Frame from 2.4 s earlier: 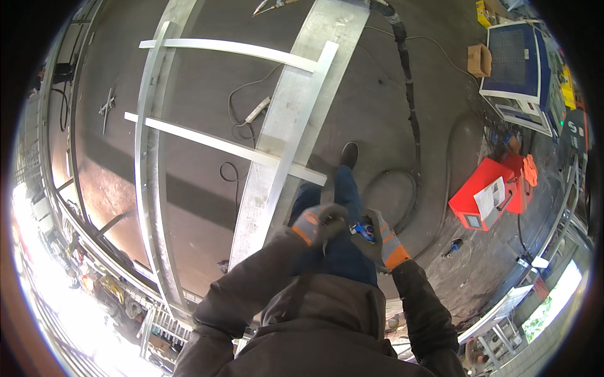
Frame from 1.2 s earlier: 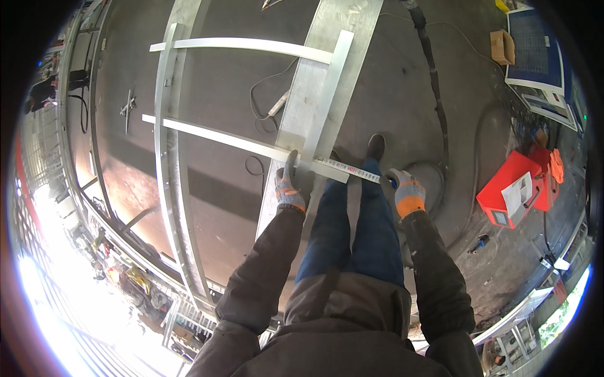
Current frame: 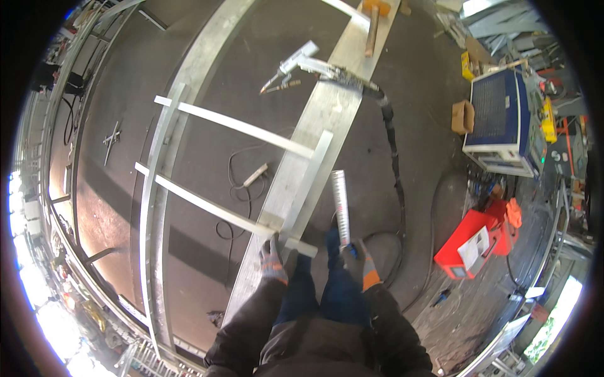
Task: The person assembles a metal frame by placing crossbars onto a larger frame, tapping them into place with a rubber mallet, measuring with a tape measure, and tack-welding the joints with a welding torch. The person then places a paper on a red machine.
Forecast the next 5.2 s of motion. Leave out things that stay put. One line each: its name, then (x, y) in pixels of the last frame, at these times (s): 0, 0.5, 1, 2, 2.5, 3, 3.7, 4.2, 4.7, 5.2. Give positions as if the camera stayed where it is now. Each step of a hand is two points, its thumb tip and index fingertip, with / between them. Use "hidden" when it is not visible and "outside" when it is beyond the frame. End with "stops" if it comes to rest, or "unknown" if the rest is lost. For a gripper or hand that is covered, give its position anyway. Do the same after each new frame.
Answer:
blue tape measure: (349, 251) (292, 222) (290, 221) (323, 254) (348, 263) (350, 257) (357, 255) (336, 127) (341, 115) (341, 115)
orange rubber mallet with wooden handle: (374, 21) (374, 21) (374, 21) (374, 21) (374, 21) (374, 21) (374, 21) (374, 21) (373, 19) (415, 91)
silver metal crossbar: (213, 209) (202, 203) (206, 204) (223, 214) (220, 212) (222, 214) (219, 213) (211, 211) stops
left hand: (294, 252)/(275, 234) (249, 223)/(242, 226) (251, 218)/(246, 221) (266, 225)/(251, 230) (269, 225)/(254, 226) (271, 226)/(255, 226) (269, 228)/(250, 228) (271, 234)/(254, 236) (270, 239)/(256, 239) (271, 234)/(257, 238)
right hand: (344, 248)/(344, 244) (294, 224)/(290, 219) (294, 219)/(287, 209) (334, 250)/(333, 250) (344, 255)/(341, 254) (351, 257)/(349, 253) (353, 251)/(353, 247) (331, 135)/(334, 119) (361, 59)/(373, 51) (385, 132)/(389, 122)

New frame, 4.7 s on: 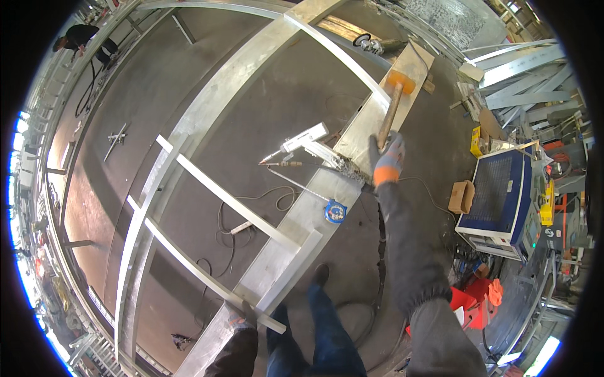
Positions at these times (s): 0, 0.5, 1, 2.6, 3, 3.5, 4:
orange rubber mallet with wooden handle: (394, 100) (417, 200) (316, 371) (323, 337) (319, 322) (355, 283) (381, 134)
left hand: (244, 302)/(232, 298) (247, 296)/(233, 294) (249, 292)/(241, 289) (253, 292)/(241, 290) (253, 294)/(240, 290) (253, 295)/(238, 290) (248, 299)/(232, 293)
right hand: (370, 146)/(385, 139) (374, 237)/(381, 226) (317, 361)/(317, 352) (330, 323)/(333, 318) (325, 304)/(328, 304) (351, 278)/(359, 274) (376, 144)/(380, 146)

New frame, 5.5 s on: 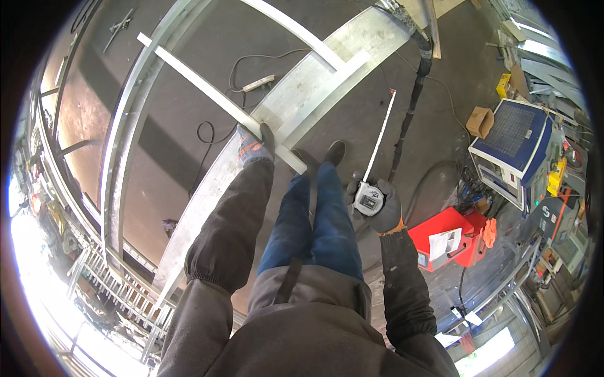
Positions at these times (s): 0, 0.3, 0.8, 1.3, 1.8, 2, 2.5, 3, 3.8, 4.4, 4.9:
blue tape measure: (368, 199) (375, 206) (355, 205) (344, 193) (341, 194) (340, 194) (389, 147) (381, 43) stops
silver welding torch with black hose: (394, 8) (394, 8) (394, 8) (394, 8) (394, 8) (394, 8) (394, 8) outside (360, 86) (355, 149) (342, 160)
silver metal crossbar: (215, 95) (215, 96) (212, 94) (209, 93) (211, 95) (211, 94) (209, 94) (208, 98) (228, 86) stops
left hand: (265, 123)/(249, 123) (264, 122)/(249, 123) (263, 123)/(245, 122) (263, 124)/(249, 125) (264, 122)/(247, 124) (263, 124)/(247, 125) (262, 130)/(248, 125) (263, 141)/(246, 134) (409, 126)/(394, 119) (428, 112)/(423, 106) (418, 158)/(414, 154)
right hand: (386, 180)/(355, 176) (390, 186)/(356, 185) (360, 193)/(348, 190) (338, 194)/(339, 184) (335, 193)/(336, 184) (334, 192)/(337, 184) (378, 142)/(377, 136) (402, 35)/(402, 18) (415, 95)/(405, 92) (391, 133)/(389, 123) (397, 137)/(359, 136)

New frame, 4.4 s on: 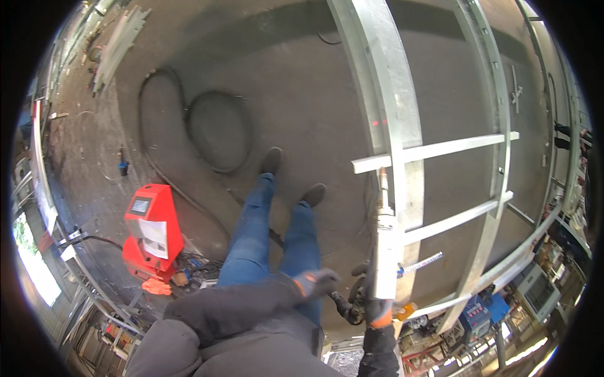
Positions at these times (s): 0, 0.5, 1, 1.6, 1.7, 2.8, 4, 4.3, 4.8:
silver welding torch with black hose: (384, 257) (368, 230) stops
left hand: (333, 286)/(336, 281) (276, 252)/(279, 248) (276, 249)/(279, 246) stops
right hand: (370, 280)/(364, 271) (344, 269)/(364, 241) (355, 262)/(376, 232) (356, 263)/(374, 232) (348, 260)/(373, 235) (335, 263)/(371, 237) stops

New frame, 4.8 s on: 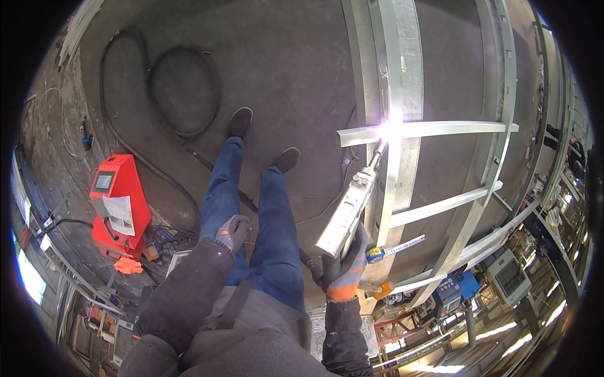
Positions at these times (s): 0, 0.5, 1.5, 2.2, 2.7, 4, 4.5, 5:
blue tape measure: (375, 254) (375, 254) (375, 254) (375, 254) (375, 254) (378, 270) (227, 270) (130, 224)
silver welding torch with black hose: (346, 213) (345, 218) (345, 213) (343, 214) (343, 217) (332, 312) (351, 296) (328, 240)
left hand: (244, 224)/(248, 221) (243, 223)/(248, 221) (244, 224)/(248, 220) (244, 224)/(248, 222) (243, 224)/(248, 222) (348, 258)/(362, 250) (232, 250)/(225, 233) (173, 211)/(165, 193)
right hand: (311, 252)/(356, 221) (310, 253)/(349, 226) (315, 248)/(356, 221) (316, 249)/(352, 221) (318, 249)/(351, 225) (312, 317)/(305, 310) (330, 302)/(326, 301) (314, 269)/(312, 268)

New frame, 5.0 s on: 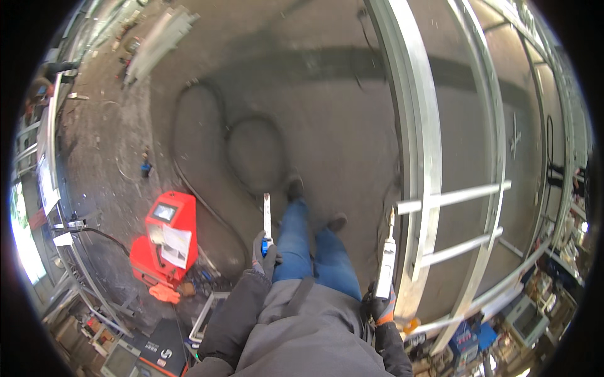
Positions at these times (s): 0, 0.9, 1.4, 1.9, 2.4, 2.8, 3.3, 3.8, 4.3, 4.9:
blue tape measure: (266, 246) (227, 41) outside outside outside outside outside outside (342, 0) (340, 61)
silver welding torch with black hose: (386, 269) outside outside outside outside outside outside outside (166, 66) (156, 203)
left hand: (273, 247)/(265, 233) (234, 60)/(229, 60) outside outside outside outside outside outside (341, 12)/(346, 18) (331, 72)/(335, 74)
right hand: (377, 288)/(375, 288) (371, 8)/(370, 18) outside outside outside outside outside outside (175, 62)/(189, 51) (174, 170)/(188, 163)

